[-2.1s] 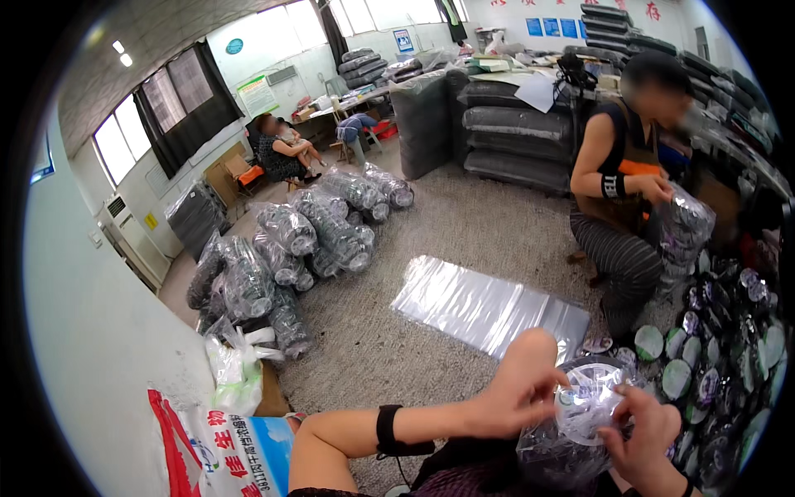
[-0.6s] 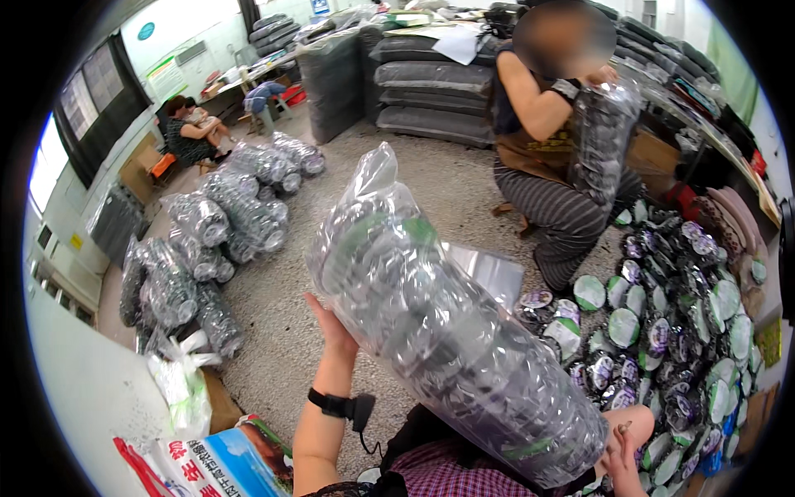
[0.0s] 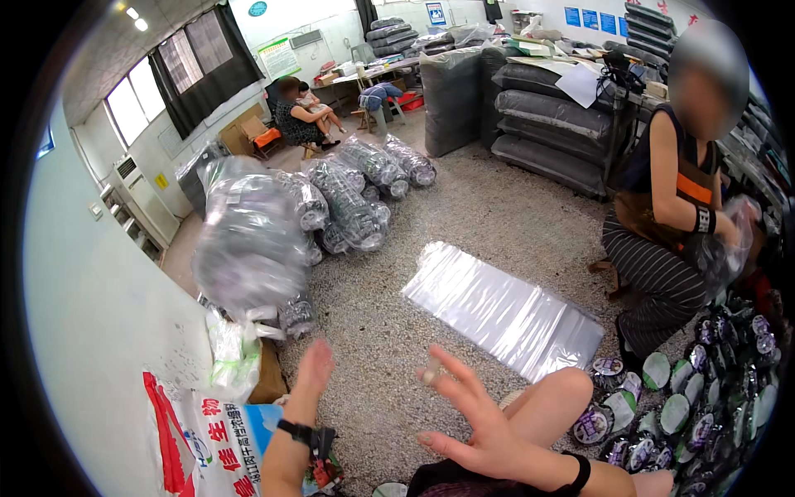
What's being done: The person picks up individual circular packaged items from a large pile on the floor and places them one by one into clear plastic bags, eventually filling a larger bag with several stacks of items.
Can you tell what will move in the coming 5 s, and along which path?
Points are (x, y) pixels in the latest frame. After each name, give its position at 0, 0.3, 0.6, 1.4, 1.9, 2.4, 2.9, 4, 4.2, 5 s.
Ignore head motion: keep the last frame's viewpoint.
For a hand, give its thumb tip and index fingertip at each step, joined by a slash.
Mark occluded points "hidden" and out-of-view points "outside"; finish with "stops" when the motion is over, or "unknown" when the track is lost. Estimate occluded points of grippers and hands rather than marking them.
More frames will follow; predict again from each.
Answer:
clear bag filled with round packs: (252, 236) (315, 229) stops
long clear plastic bag: (503, 311) (503, 311) (503, 311) (603, 327) (611, 408) (575, 426) (545, 370) (510, 404) (507, 417) (541, 437)
stack of round seaweed packs: hidden hidden hidden hidden hidden hidden (666, 478) (690, 442) (688, 470) (653, 417)
left hand: (316, 346)/(324, 342) (466, 357)/(467, 360) (569, 358)/(567, 356) (685, 334)/(681, 343) (636, 447)/(636, 438) (623, 433)/(618, 434) (631, 356)/(627, 356) (589, 374)/(584, 382) (589, 384)/(582, 392) (584, 408)/(577, 406)
right hand: (429, 439)/(437, 370) (553, 422)/(555, 406) (562, 434)/(571, 419) (643, 420)/(651, 404) (623, 470)/(631, 473) (661, 484)/(653, 478) (652, 487)/(670, 487) (675, 468)/(698, 451) (676, 480)/(694, 486) (658, 429)/(659, 425)

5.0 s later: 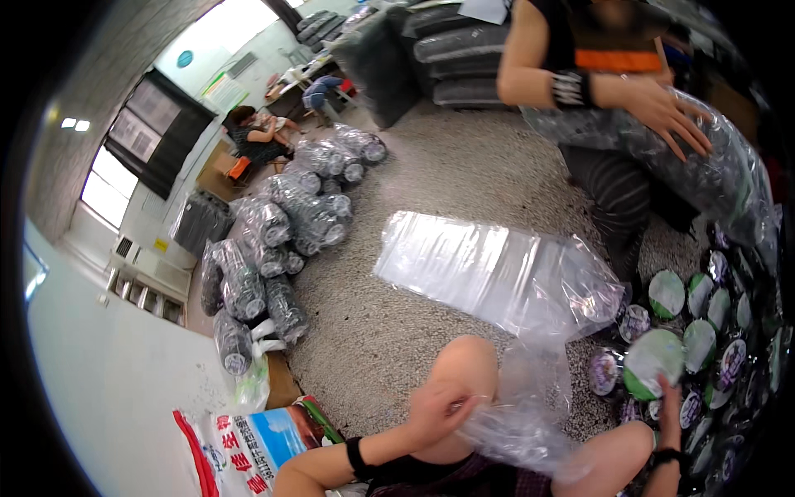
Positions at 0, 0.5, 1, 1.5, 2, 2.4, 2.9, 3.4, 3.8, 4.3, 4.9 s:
long clear plastic bag: (524, 404) (470, 476) (552, 426) (552, 470) (631, 462) (633, 472) (638, 491) outside outside outside outside
stack of round seaweed packs: (653, 363) outside (577, 416) (564, 439) (625, 470) hidden hidden hidden hidden hidden hidden
left hand: (477, 400)/(471, 398) (478, 462)/(506, 462) (530, 400)/(551, 414) outside (648, 434)/(650, 431) (651, 457)/(649, 449) (662, 481)/(658, 474) outside outside outside/(603, 492) outside/(618, 492)
right hand: (661, 378)/(666, 370) outside (573, 439)/(606, 425) (570, 428)/(579, 407) unknown

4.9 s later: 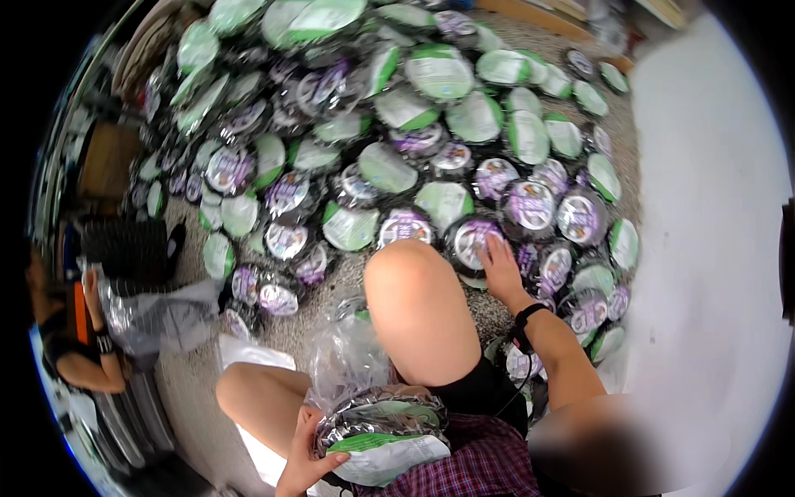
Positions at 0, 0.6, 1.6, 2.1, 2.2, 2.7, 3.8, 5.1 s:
long clear plastic bag: (348, 360) (336, 430) (254, 473) (304, 448) (330, 482) (310, 400) (279, 427) (233, 484)
round seaweed pack: (476, 245) outside (263, 489) (302, 474) (352, 457) (303, 345) (284, 395) (231, 473)
round seaweed pack: (383, 447) (384, 479) hidden hidden hidden hidden hidden hidden
left hand: (350, 456)/(336, 414) (353, 474)/(362, 453) (242, 491)/(241, 470) (236, 480)/(242, 471) outside (253, 444)/(258, 432) outside outside
right hand: (487, 265)/(481, 240) (431, 496)/(394, 466) (291, 490)/(283, 459) (325, 481)/(301, 479) (348, 458)/(327, 452) (319, 257)/(309, 232) (344, 280)/(355, 256) (332, 267)/(336, 253)

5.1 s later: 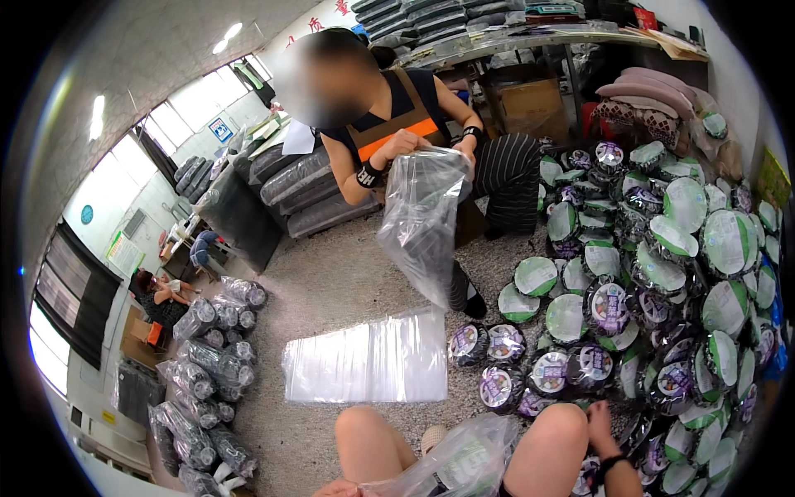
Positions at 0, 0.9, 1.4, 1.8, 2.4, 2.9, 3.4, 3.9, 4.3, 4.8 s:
long clear plastic bag: (453, 462) outside outside outside outside (509, 491) (515, 470) outside outside outside
round seaweed pack: (470, 462) (474, 492) hidden hidden hidden hidden hidden hidden hidden hidden
stack of round seaweed packs: hidden (728, 318) (641, 419) outside outside (500, 490) (506, 475) outside outside hidden
stack of round seaweed packs: hidden hidden hidden hidden hidden (711, 365) (710, 387) (727, 419) (682, 455) outside
left hand: (353, 486)/outside outside outside outside outside (501, 476)/(510, 469) (499, 449)/(507, 445) (490, 472)/(500, 464) (375, 480)/(411, 480) outside
right hand: (580, 418)/(589, 413) (734, 350)/(738, 344) (600, 491)/(617, 450) outside outside (697, 395)/(700, 402) (713, 399)/(715, 399) (720, 435)/(715, 433) outside/(645, 480) outside

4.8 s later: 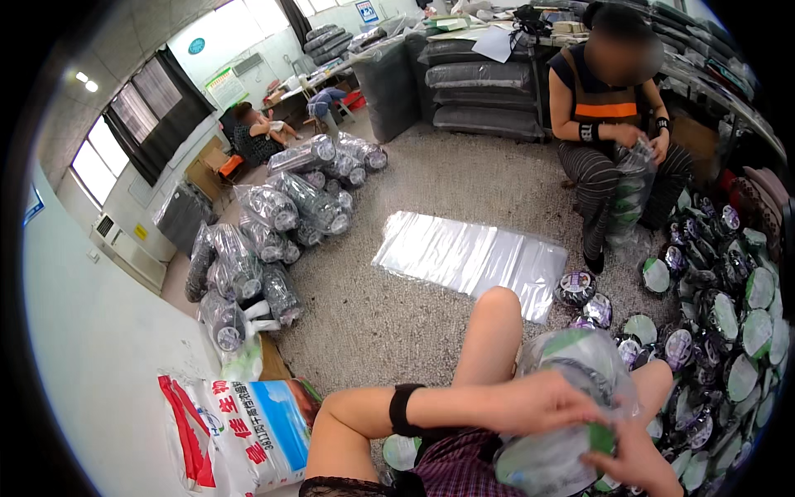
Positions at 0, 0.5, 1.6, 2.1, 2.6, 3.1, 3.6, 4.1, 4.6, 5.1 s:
long clear plastic bag: (571, 404) (629, 345) (632, 368) (647, 370) (643, 372) (640, 384) (667, 360) (599, 423) (566, 384) (630, 393)
stack of round seaweed packs: (553, 454) (635, 325) (649, 380) (660, 380) (655, 384) (656, 398) (672, 360) hidden hidden hidden
stack of round seaweed packs: hidden hidden (649, 425) (650, 419) (712, 441) (663, 397) (702, 402) (608, 459) (577, 385) (627, 396)
left hand: (589, 414)/(602, 416) (568, 277)/(589, 293) (633, 343)/(625, 345) (651, 341)/(642, 344) (646, 347)/(637, 349) (637, 360)/(643, 357) (642, 271)/(657, 286) (597, 344)/(623, 339) (587, 431)/(598, 431) (624, 429)/(666, 397)
right hand: (592, 460)/(599, 428) (653, 421)/(671, 404) (646, 439)/(635, 439) (640, 424)/(646, 436) (706, 456)/(700, 467) (664, 406)/(670, 415) (708, 413)/(712, 409) (651, 451)/(666, 394) (604, 387)/(614, 355) (682, 470)/(689, 456)

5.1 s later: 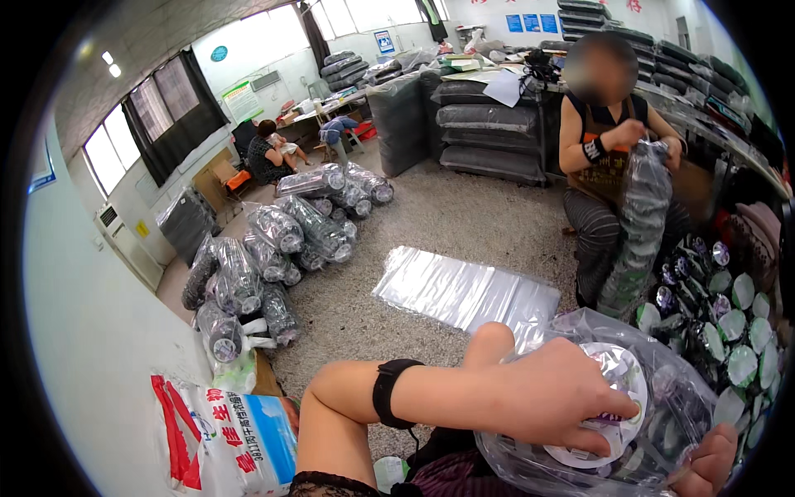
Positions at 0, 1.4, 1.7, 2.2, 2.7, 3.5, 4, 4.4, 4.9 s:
long clear plastic bag: (602, 404) (626, 398) (595, 398) (580, 395) (573, 410) (546, 413) (541, 415) (539, 398) (552, 387)
stack of round seaweed packs: (599, 404) (617, 407) (592, 399) (590, 401) (566, 427) (553, 425) (545, 424) (544, 408) (561, 397)
left hand: (599, 433)/(634, 405) (611, 417)/(634, 413) (586, 407)/(605, 403) (518, 376)/(519, 335) (571, 348)/(593, 342) (583, 386)/(593, 391) (570, 387)/(578, 367) (550, 388)/(543, 382) (544, 384)/(542, 391)
right hand: (658, 467)/(661, 451) (672, 477)/(695, 450) (646, 420)/(658, 370) (661, 381)/(656, 399) (641, 384)/(628, 369) (603, 385)/(611, 382) (586, 397)/(593, 363) (573, 396)/(574, 358) (585, 378)/(606, 374)

